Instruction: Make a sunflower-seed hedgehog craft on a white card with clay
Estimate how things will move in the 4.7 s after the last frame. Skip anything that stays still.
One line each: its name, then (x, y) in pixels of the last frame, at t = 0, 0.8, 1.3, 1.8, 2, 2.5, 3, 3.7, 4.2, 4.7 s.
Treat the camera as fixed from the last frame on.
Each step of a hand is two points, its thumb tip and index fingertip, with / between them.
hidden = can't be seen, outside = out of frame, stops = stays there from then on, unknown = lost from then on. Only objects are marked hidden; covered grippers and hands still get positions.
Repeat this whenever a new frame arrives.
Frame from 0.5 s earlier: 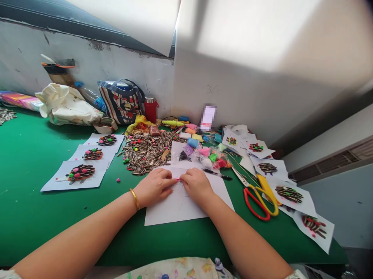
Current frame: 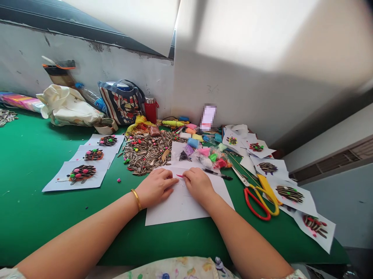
left hand: (173, 189)/(180, 182) (170, 187)/(178, 183) (170, 187)/(176, 187) (174, 185)/(171, 182) (174, 183)/(172, 182) (170, 186)/(175, 185) (170, 186)/(176, 184) (170, 186)/(177, 183) (171, 187)/(178, 181) (172, 187)/(179, 185)

